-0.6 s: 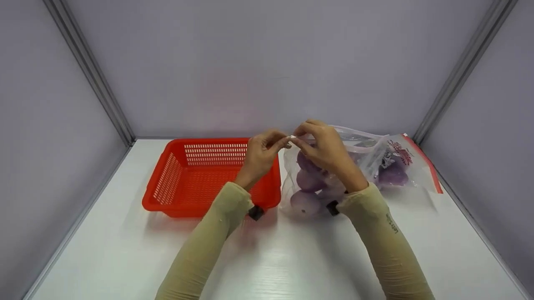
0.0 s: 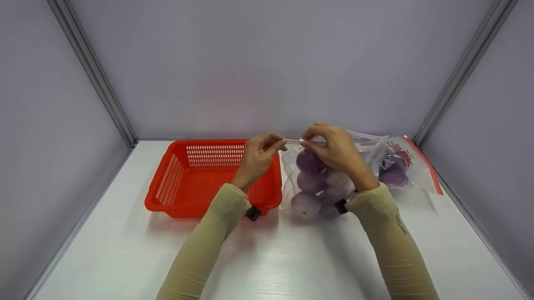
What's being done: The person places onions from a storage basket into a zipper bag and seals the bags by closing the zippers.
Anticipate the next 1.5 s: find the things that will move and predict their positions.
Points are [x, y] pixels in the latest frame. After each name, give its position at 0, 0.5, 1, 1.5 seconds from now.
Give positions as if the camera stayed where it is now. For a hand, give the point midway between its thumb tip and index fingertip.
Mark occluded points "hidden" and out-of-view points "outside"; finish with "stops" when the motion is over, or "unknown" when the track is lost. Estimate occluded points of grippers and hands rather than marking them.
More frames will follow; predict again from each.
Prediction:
right hand: [302, 142] [310, 143] [310, 145] [323, 145]

